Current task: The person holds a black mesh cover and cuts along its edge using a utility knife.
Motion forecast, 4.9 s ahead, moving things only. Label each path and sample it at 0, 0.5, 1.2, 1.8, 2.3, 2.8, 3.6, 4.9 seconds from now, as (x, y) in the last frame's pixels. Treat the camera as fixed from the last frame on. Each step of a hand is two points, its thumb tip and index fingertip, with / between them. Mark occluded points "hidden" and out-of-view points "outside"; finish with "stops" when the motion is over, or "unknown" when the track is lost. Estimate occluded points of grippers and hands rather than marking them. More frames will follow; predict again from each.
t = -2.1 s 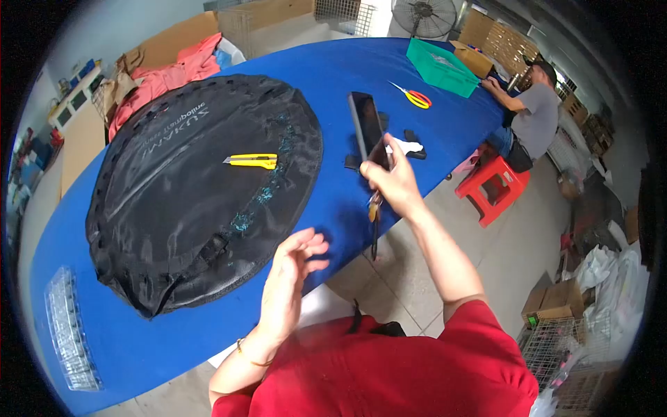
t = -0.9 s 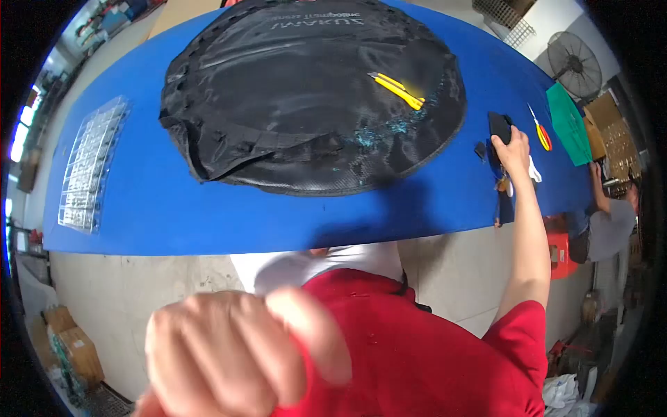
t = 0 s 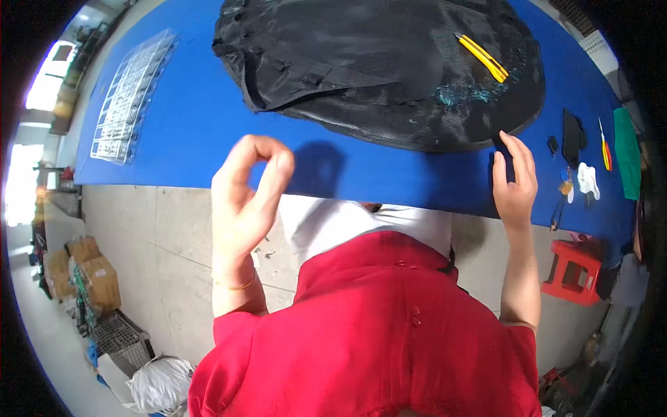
left hand: (286, 160)/(284, 162) (219, 137)/(207, 130) (200, 144)/(192, 146) (206, 147)/(195, 145) (205, 147)/(197, 146) (205, 146)/(197, 147) (205, 146)/(197, 147) (144, 154)/(133, 157)
right hand: (500, 154)/(504, 134) (511, 163)/(512, 148) (504, 163)/(506, 147) stops

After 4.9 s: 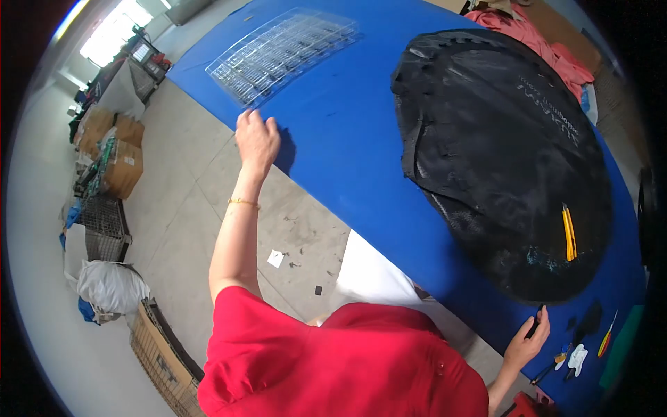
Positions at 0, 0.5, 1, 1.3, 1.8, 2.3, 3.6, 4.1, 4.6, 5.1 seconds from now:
left hand: (271, 118)/(258, 110) (336, 82)/(330, 79) (239, 130)/(231, 127) (237, 128)/(232, 127) (347, 104)/(337, 99) (476, 237)/(476, 234) (430, 400)/(467, 399) (472, 383)/(496, 381) (496, 368)/(514, 364) (513, 354)/(527, 349)

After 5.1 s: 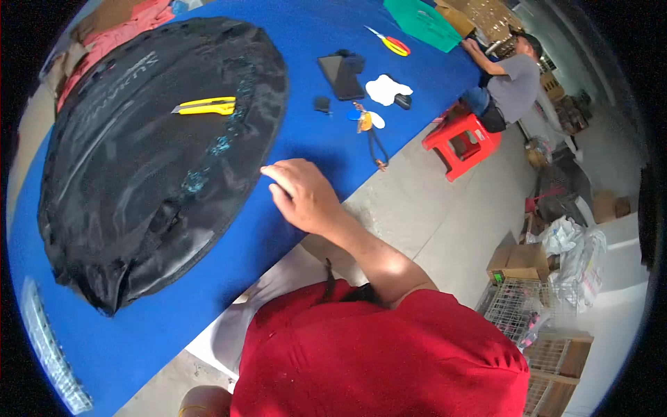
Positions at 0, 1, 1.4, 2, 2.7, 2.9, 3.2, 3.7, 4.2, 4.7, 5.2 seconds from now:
yellow utility knife: (205, 106) (201, 108) (201, 108) (178, 114) (167, 137) (173, 137) (175, 134) (199, 102) (203, 118) (197, 138) (198, 138)
round black mesh cover with strap: (156, 151) (156, 151) (165, 176) (150, 155) (143, 140) (143, 140) (143, 140) (153, 152) (153, 158) (152, 167) (150, 174)
left hand: (169, 377)/(153, 372) (177, 238)/(159, 218) (170, 241)/(159, 231) (165, 211)/(163, 204) (144, 147)/(155, 143) (151, 147)/(164, 144) (149, 149)/(165, 141) (176, 213)/(155, 206) (174, 255)/(156, 262) (100, 269)/(97, 266) (171, 235)/(167, 212)
right hand: (275, 186)/(267, 170) (208, 114)/(210, 91) (205, 109)/(205, 93) (196, 112)/(196, 93) (180, 147)/(173, 118) (186, 130)/(172, 111) (190, 123)/(170, 118) (212, 87)/(197, 92) (200, 108)/(191, 113) (187, 133)/(178, 138) (191, 134)/(181, 138)

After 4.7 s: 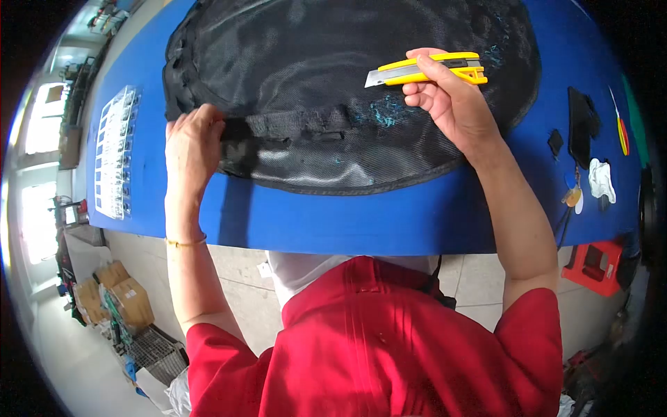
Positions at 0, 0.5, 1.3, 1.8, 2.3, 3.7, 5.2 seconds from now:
yellow utility knife: (430, 70) (430, 71) (460, 50) (455, 55) (457, 58) (461, 55) (446, 64)
round black mesh cover with strap: (349, 57) (346, 66) (344, 70) (348, 65) (342, 56) (346, 71) (348, 72)
left hand: (220, 125)/(219, 122) (332, 146)/(344, 121) (324, 141)/(318, 131) (273, 187)/(252, 169) (193, 211)/(186, 198) (328, 141)/(334, 122) (358, 140)/(360, 130)
right hand: (426, 59)/(408, 53) (429, 63)/(410, 55) (469, 42)/(447, 35) (460, 45)/(438, 41) (457, 47)/(438, 43) (464, 45)/(448, 41) (427, 59)/(415, 61)

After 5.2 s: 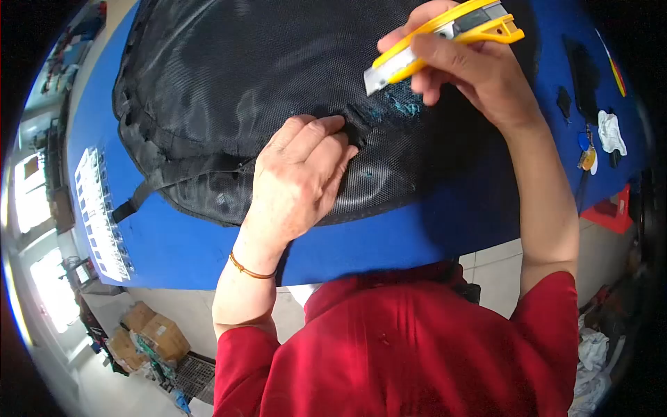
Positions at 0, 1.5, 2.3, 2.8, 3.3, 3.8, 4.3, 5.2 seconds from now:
yellow utility knife: (446, 39) (437, 84) (435, 67) (428, 76) (431, 81) (435, 81) stops
right hand: (419, 35)/(400, 38) (392, 105)/(393, 88) (392, 82)/(392, 67) (383, 102)/(378, 91) (385, 100)/(388, 86) (388, 99)/(393, 88) stops

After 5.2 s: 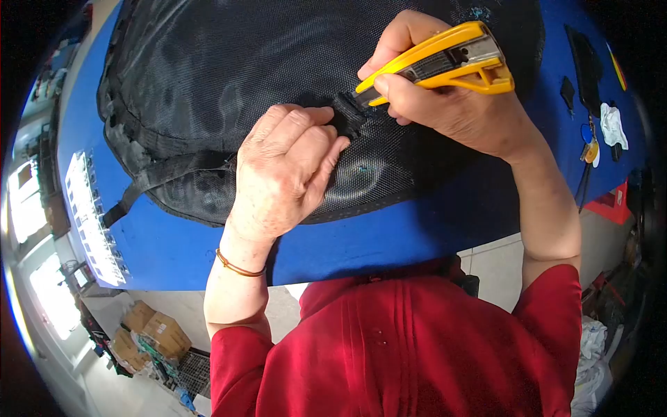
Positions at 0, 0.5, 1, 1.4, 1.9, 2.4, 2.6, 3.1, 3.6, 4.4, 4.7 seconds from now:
yellow utility knife: (438, 65) (443, 68) (451, 58) (443, 69) (446, 58) (450, 57) (435, 62) (437, 67) (442, 64) (432, 59) (426, 67)
right hand: (382, 88)/(387, 79) (384, 91)/(393, 79) (410, 100)/(417, 85) (385, 92)/(392, 79) (409, 104)/(413, 90) (404, 103)/(414, 92) (401, 108)/(408, 92) (380, 89)/(387, 82) (401, 112)/(405, 93) (393, 92)/(400, 74) (372, 81)/(378, 64)

